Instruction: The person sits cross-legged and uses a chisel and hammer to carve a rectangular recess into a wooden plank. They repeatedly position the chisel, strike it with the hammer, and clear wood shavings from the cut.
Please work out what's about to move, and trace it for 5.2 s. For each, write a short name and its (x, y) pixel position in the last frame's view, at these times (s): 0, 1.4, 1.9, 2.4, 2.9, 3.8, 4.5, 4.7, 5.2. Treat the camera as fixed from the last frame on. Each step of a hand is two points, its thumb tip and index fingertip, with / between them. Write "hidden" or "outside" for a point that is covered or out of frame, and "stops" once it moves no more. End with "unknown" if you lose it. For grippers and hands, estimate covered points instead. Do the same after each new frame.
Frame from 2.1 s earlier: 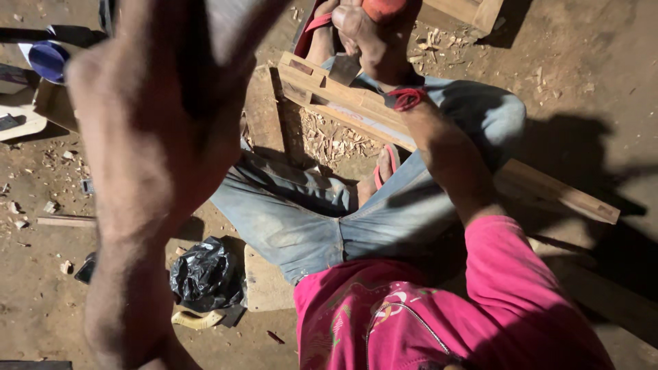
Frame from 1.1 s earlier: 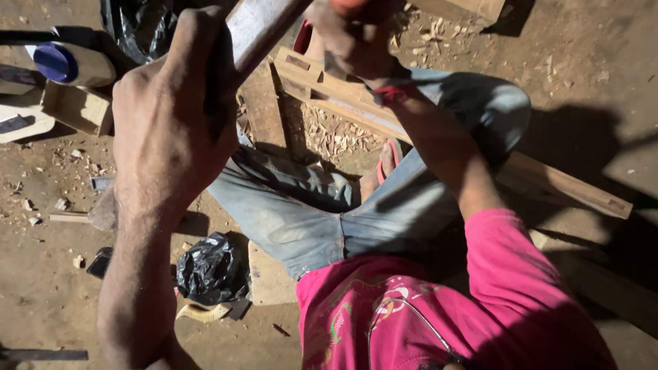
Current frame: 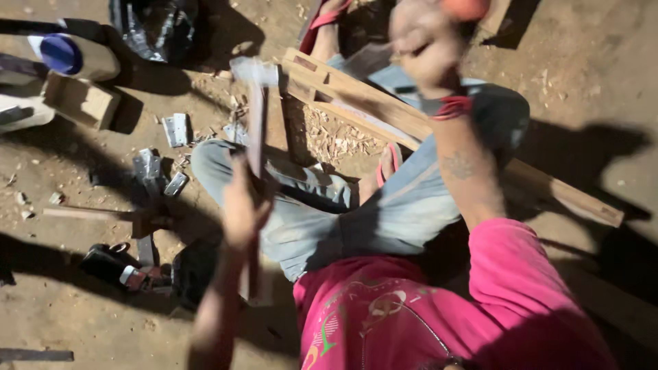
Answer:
wooden-handled hammer: (255, 154) (315, 160) stops
wide chisel with orange handle: (401, 43) (327, 166) (327, 167) (325, 167) (325, 167) (322, 168) (330, 169) stops
left hand: (275, 171)/(256, 154) (314, 207)/(312, 180) (314, 205)/(314, 180) (308, 206)/(311, 177) (305, 216)/(311, 179) (305, 214)/(309, 179) (320, 209)/(320, 184) (325, 211)/(324, 184) (325, 202)/(324, 176)
right hand: (408, 12)/(410, 5) (360, 147)/(398, 97) (355, 148)/(394, 98) (353, 147)/(393, 100) (350, 144)/(389, 104) (346, 143)/(385, 105) (350, 142)/(384, 103) (350, 142)/(384, 104) (354, 139)/(381, 103)

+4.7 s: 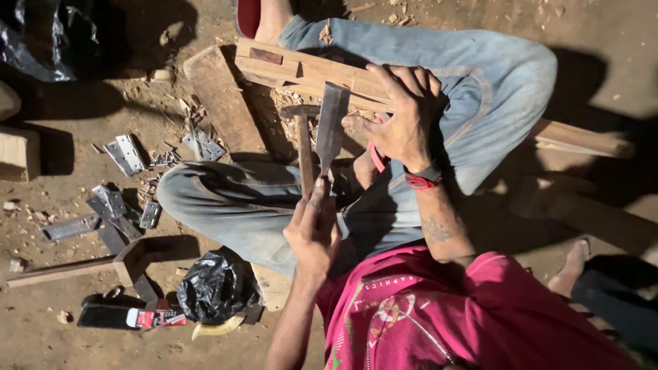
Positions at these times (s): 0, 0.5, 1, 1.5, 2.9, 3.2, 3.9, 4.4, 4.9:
wide chisel with orange handle: (326, 160) (324, 157) (326, 152) (327, 148) (325, 151) (321, 145) (317, 154) (313, 140) (309, 150)
long wooden frame with mortises: (362, 88) (363, 87) (362, 84) (362, 83) (359, 82) (360, 80) (352, 81) (354, 75) (347, 76)
left hand: (327, 207)/(320, 180) (324, 199)/(318, 172) (328, 192)/(321, 171) (328, 182)/(321, 164) (325, 195)/(318, 172) (319, 185)/(312, 165) (321, 198)/(309, 174) (316, 186)/(305, 163) (314, 194)/(303, 171)
right hand: (339, 125)/(371, 69) (343, 119)/(368, 68) (344, 114)/(369, 65) (345, 111)/(369, 64) (324, 107)/(361, 59) (325, 100)/(365, 59) (316, 109)/(358, 54) (316, 94)/(360, 55) (309, 108)/(356, 50)

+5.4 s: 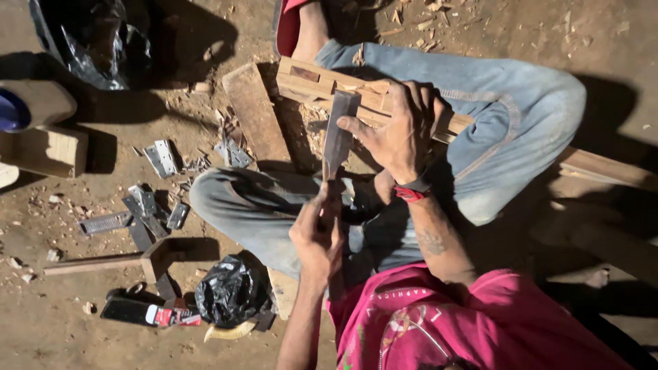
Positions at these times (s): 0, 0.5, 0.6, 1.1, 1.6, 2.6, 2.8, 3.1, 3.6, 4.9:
wide chisel with orange handle: (334, 164) (330, 161) (327, 167) (329, 156) (245, 167) (275, 133) stops
metal butt hinge: (167, 158) (167, 158) (167, 158) (167, 158) (167, 158) (167, 158) (197, 148) (248, 131) (349, 96) (348, 88)
left hand: (334, 208)/(326, 191) (325, 208)/(318, 183) (326, 215)/(319, 188) (325, 202)/(319, 178) (285, 211)/(266, 184) (160, 111)/(146, 101) (139, 127)/(125, 116) (141, 123)/(132, 116) (338, 89)/(328, 89) (339, 74)/(329, 95)
right hand: (335, 121)/(379, 87) (335, 121)/(378, 82) (333, 127)/(379, 74) (334, 108)/(373, 82) (386, 87)/(400, 49) (367, 53)/(365, 27) (394, 63)/(397, 33) (410, 81)/(415, 56) (389, 76)/(384, 66) (358, 110)/(365, 73)

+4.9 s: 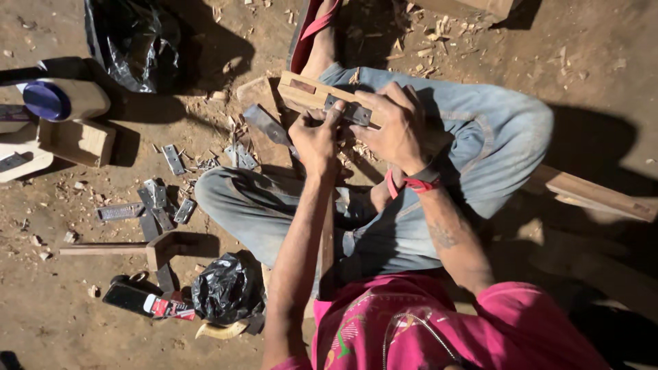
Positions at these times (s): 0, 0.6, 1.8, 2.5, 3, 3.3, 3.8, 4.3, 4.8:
long wooden frame with mortises: (374, 113) (354, 112) (369, 117) (368, 119) (373, 127) (366, 117) (401, 127) stops
metal butt hinge: (347, 110) (333, 106) (348, 114) (343, 112) (342, 111) (338, 121) (348, 201) (352, 204) (358, 199)
left hand: (340, 97)/(331, 115) (339, 99)/(339, 112) (328, 97)/(334, 112) (344, 96)/(341, 103) (343, 94)/(340, 107) (345, 120)/(339, 120) (354, 214)/(345, 201) (358, 221)/(351, 206) (363, 202)/(349, 191)
right hand: (356, 129)/(362, 97) (358, 121)/(355, 95) (352, 129)/(365, 110) (349, 116)/(347, 100) (348, 115)/(353, 95) (349, 132)/(355, 115) (343, 225)/(347, 199) (351, 232)/(354, 209) (356, 212)/(362, 199)

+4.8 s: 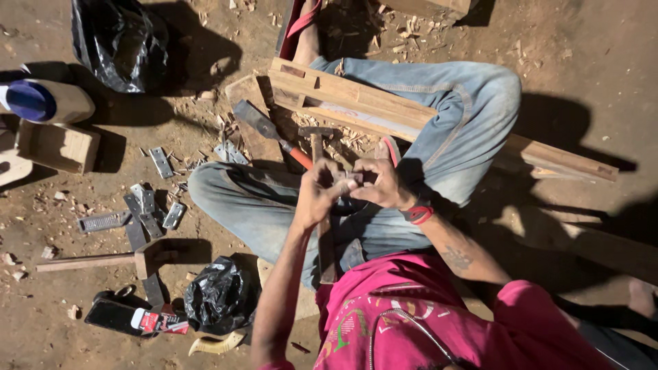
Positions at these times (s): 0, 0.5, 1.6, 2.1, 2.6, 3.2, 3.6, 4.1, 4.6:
long wooden frame with mortises: (382, 109) (382, 109) (382, 109) (382, 109) (368, 105) (400, 114) (396, 126) (408, 118) (405, 110)
metal butt hinge: (351, 179) (343, 136) (345, 114) (335, 95) (333, 91) (325, 98) (317, 113) (323, 102) (326, 97)
left hand: (356, 178)/(341, 169) (333, 142)/(337, 129) (329, 118)/(327, 109) (322, 85)/(319, 82) (322, 80)/(319, 85) (323, 81)/(323, 86) (316, 92)/(296, 88) (300, 98)/(271, 85) (148, 173)/(141, 169)
right hand: (350, 192)/(354, 179) (355, 146)/(362, 136) (347, 125)/(343, 117) (343, 99)/(335, 90) (344, 110)/(348, 90) (333, 102)/(329, 87) (322, 112)/(316, 97) (329, 101)/(322, 84) (334, 97)/(333, 85)

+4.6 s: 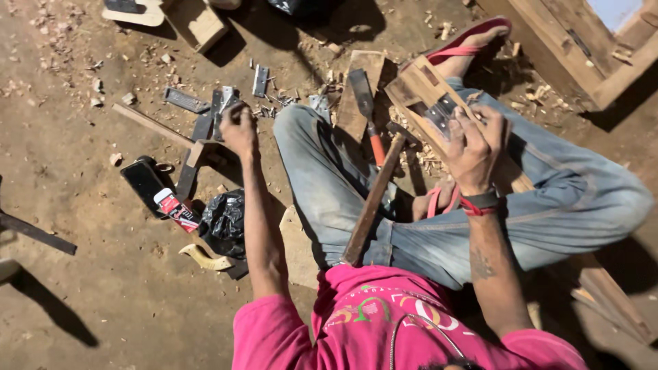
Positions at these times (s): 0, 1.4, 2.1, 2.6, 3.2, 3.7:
long wooden frame with mortises: (504, 166) (516, 182) (522, 177) (477, 139) (476, 131) (472, 131)
left hand: (248, 87)/(244, 80) (466, 120)/(475, 107) (455, 110)/(476, 93) (448, 109)/(466, 94) (457, 111)/(463, 93) (459, 111)/(461, 93)
right hand: (452, 117)/(457, 106) (469, 133)/(469, 113) (474, 116)/(473, 108) (488, 111)/(504, 91) (468, 108)/(472, 96) (469, 112)/(469, 99)

